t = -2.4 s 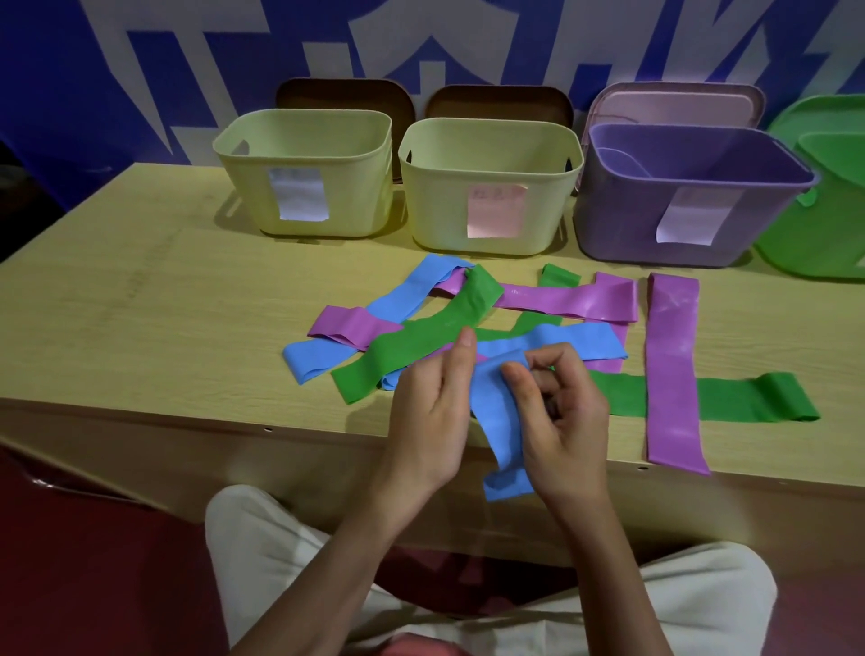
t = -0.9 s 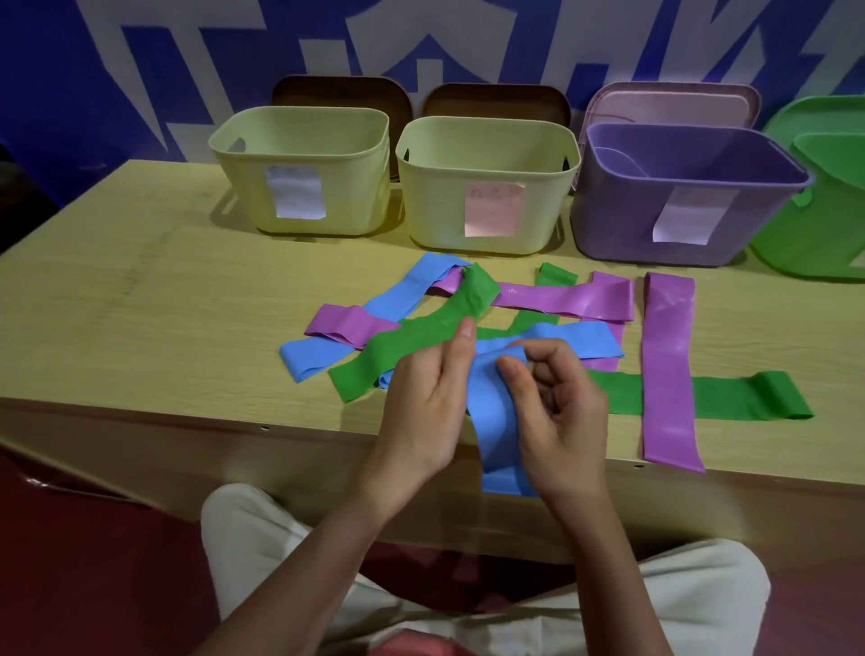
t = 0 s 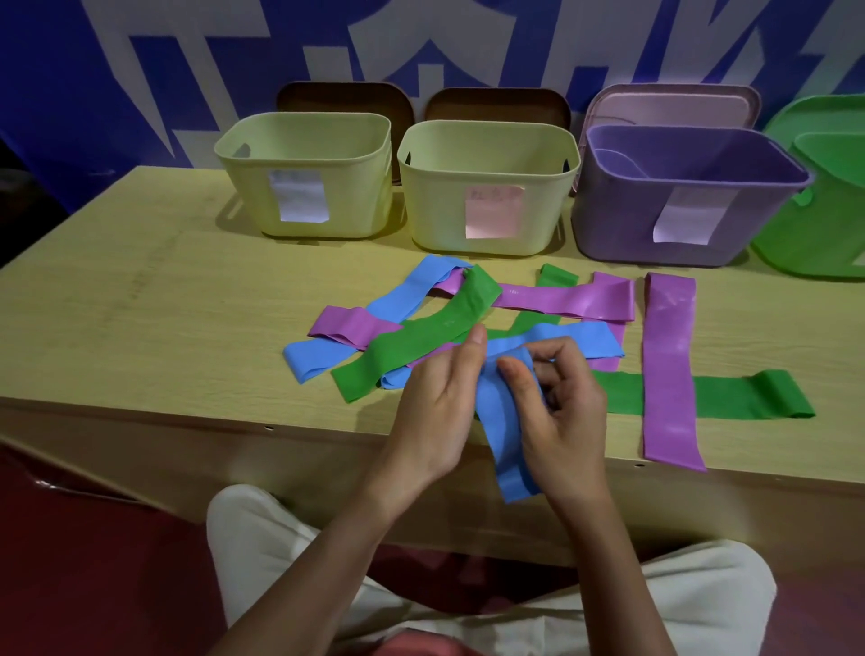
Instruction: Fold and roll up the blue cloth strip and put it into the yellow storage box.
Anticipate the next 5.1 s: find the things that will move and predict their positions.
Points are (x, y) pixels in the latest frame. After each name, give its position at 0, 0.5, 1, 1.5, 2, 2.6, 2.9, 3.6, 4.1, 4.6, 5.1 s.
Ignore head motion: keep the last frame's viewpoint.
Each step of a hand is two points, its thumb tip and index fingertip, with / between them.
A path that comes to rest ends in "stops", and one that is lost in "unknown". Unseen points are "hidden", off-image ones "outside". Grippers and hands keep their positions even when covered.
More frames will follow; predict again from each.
blue cloth strip: (501, 408) (492, 411) (497, 411) (498, 410) (497, 413) (498, 430) (497, 417) (490, 427) (500, 419) (501, 404) (499, 405)
left hand: (481, 325)/(468, 385) (462, 336)/(464, 383) (474, 329)/(465, 394) (472, 352)/(465, 387) (474, 338)/(466, 399) (480, 350)/(476, 413) (465, 344)/(468, 402) (467, 355)/(458, 421) (480, 347)/(472, 416) (470, 346)/(462, 399) (486, 339)/(477, 405)
right hand: (500, 358)/(512, 369) (501, 374)/(495, 356) (505, 366)/(498, 361) (510, 376)/(507, 356) (500, 381)/(496, 372) (492, 390)/(499, 378) (495, 392)/(493, 362) (483, 399)/(487, 387) (501, 389)/(507, 383) (503, 380)/(504, 373) (501, 378)/(518, 395)

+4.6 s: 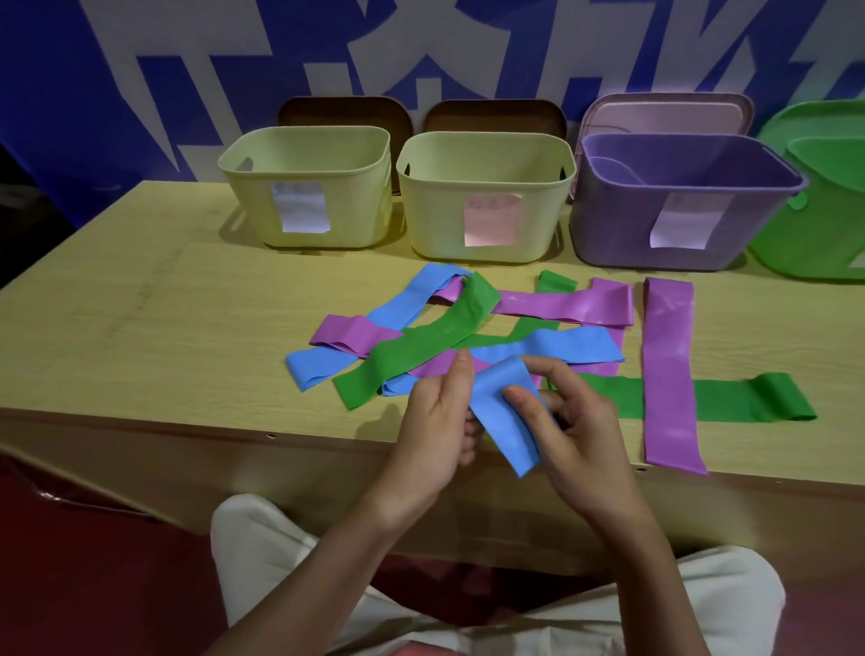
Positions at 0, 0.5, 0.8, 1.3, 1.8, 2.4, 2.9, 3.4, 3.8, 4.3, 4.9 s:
blue cloth strip: (500, 408) (497, 409) (493, 400) (488, 392) (489, 390) (468, 388) (426, 413) (381, 375) (371, 256) (320, 115) (361, 161)
left hand: (469, 352)/(462, 404) (484, 344)/(476, 410) (461, 345)/(460, 397) (471, 358)/(450, 418) (479, 346)/(487, 401) (458, 350)/(423, 398) (412, 400)/(442, 433) (387, 399)/(395, 393) (368, 294)/(369, 287) (322, 172)/(317, 166) (373, 191)/(361, 194)
right hand: (501, 385)/(502, 378) (499, 383)/(517, 399) (503, 395)/(507, 388) (482, 380)/(499, 347) (502, 385)/(505, 367) (484, 386)/(478, 349) (447, 409)/(439, 382) (417, 371)/(396, 346) (405, 257)/(400, 235) (382, 160)/(384, 148) (382, 181)/(383, 162)

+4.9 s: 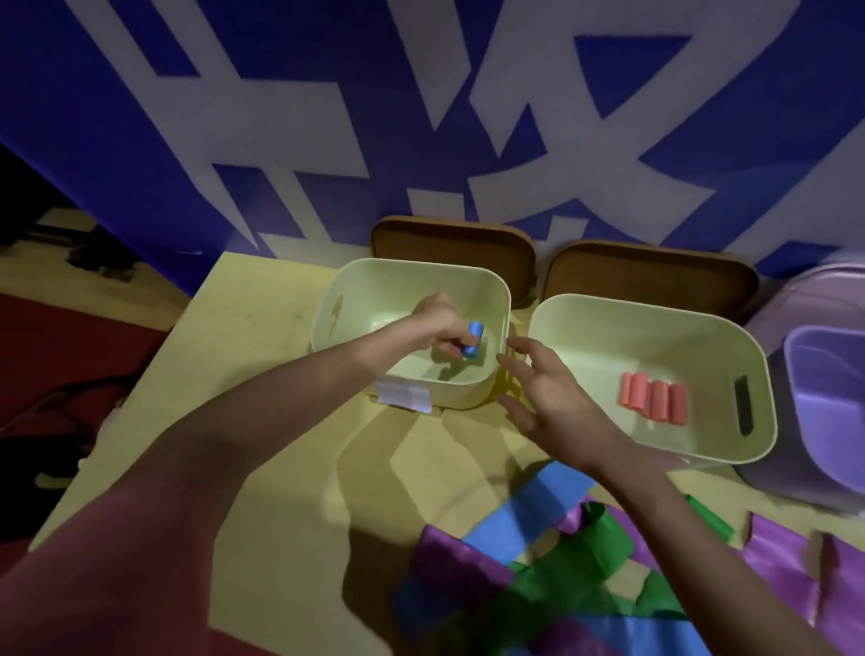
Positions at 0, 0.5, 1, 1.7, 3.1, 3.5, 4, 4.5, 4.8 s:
blue cloth strip: (473, 339) (483, 355) (481, 359) (481, 359) hidden hidden hidden hidden hidden
blue cloth strip: (503, 534) (503, 534) (503, 534) (503, 534) (502, 530) (501, 553) (513, 570) (528, 603) (450, 612)
green cloth strip: (547, 588) (547, 588) (547, 588) (547, 588) (547, 588) (570, 587) (570, 578) (556, 601) (556, 601)
purple cloth strip: (466, 571) (466, 571) (466, 571) (466, 571) (466, 571) outside outside outside outside
left hand: (480, 346)/(464, 344) (481, 357)/(469, 350) (474, 326)/(457, 333) (471, 459)/(477, 458) (420, 583)/(406, 572) (414, 562)/(405, 572) (478, 539)/(464, 532) (533, 604)/(533, 584) (367, 521)/(358, 534)
right hand: (502, 400)/(503, 358) (496, 389)/(493, 345) (497, 388)/(494, 342) (564, 506)/(556, 472) outside/(448, 577) (483, 603)/(489, 574) (562, 575)/(601, 544) (505, 606)/(512, 639) (484, 628)/(485, 655)

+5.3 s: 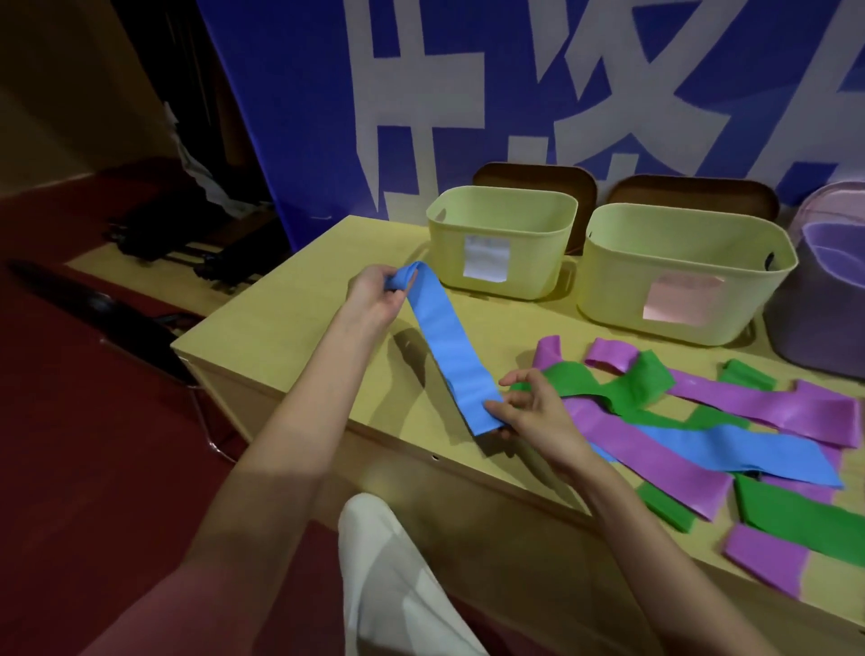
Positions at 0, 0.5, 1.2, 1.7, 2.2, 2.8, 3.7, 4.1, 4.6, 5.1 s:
blue cloth strip: (450, 345) (446, 371) (447, 370) (446, 372) (446, 375) (446, 372) (447, 368) (451, 371) (549, 417) (718, 464)
left hand: (400, 277)/(400, 268) (415, 343)/(430, 343) (474, 454)/(465, 440) (460, 443)/(462, 441) (456, 444)/(454, 451) (438, 475)/(451, 438) (459, 431)/(450, 428) (457, 421)/(457, 426) (551, 368)/(545, 365) (652, 342)/(667, 352)
right hand: (486, 403)/(500, 387) (474, 429)/(483, 421) (495, 440)/(494, 432) (487, 441)/(484, 439) (493, 449)/(492, 447) (482, 464)/(479, 422) (480, 443)/(471, 420) (478, 432)/(476, 425) (576, 376)/(579, 372) (708, 356)/(713, 363)

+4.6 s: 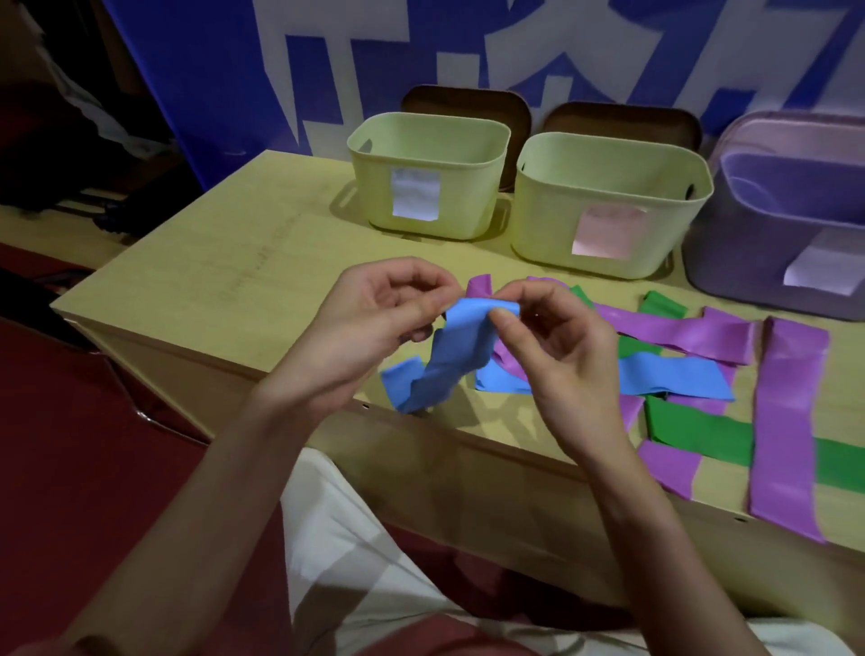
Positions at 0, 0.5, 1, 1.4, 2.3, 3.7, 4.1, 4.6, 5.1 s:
blue cloth strip: (456, 352) (600, 383) (635, 428) (645, 431) (641, 437) (644, 430) (641, 428) (649, 427) (649, 425)
left hand: (466, 302)/(461, 299) (568, 269)/(582, 278) (626, 325)/(638, 334) (627, 331)/(615, 365) (626, 348)/(623, 376) (621, 345)/(603, 380) (620, 336)/(597, 379) (628, 352)/(611, 386) (629, 342)/(624, 387)
right hand: (493, 310)/(494, 304) (620, 280)/(624, 286) (669, 340)/(666, 341) (649, 360)/(677, 355) (636, 366)/(665, 368) (649, 369)/(655, 366) (650, 378)/(658, 357) (654, 375)/(658, 372) (655, 375)/(653, 348)

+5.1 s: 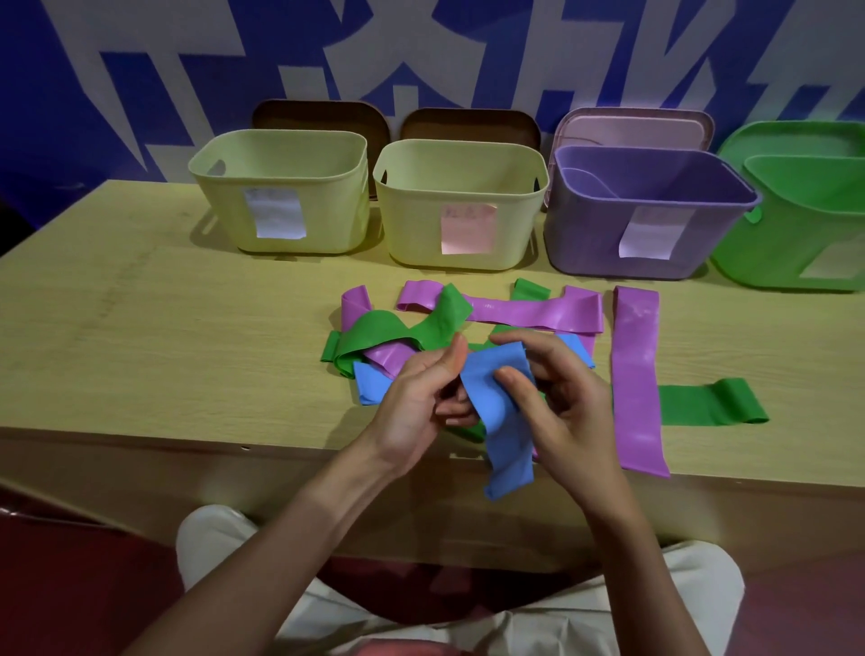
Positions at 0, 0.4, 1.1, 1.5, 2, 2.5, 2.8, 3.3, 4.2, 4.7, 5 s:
blue cloth strip: (499, 411) (509, 412) (508, 409) (511, 405) (508, 401) (509, 407) (501, 373) (501, 397) (502, 407) (496, 391) (494, 392)
left hand: (471, 336)/(476, 379) (481, 335)/(485, 383) (483, 331)/(457, 379) (492, 329)/(474, 386) (479, 330)/(449, 377) (488, 343)/(472, 385) (471, 331)/(462, 369) (474, 324)/(449, 378) (472, 333)/(461, 392) (462, 336)/(452, 384) (466, 335)/(454, 388)
right hand: (496, 363)/(492, 338) (506, 363)/(511, 360) (505, 361)/(505, 355) (513, 353)/(505, 352) (503, 363)/(508, 371) (507, 362)/(509, 372) (510, 356)/(510, 372) (506, 362)/(502, 346) (495, 366)/(507, 359) (509, 366)/(508, 319) (499, 363)/(502, 350)

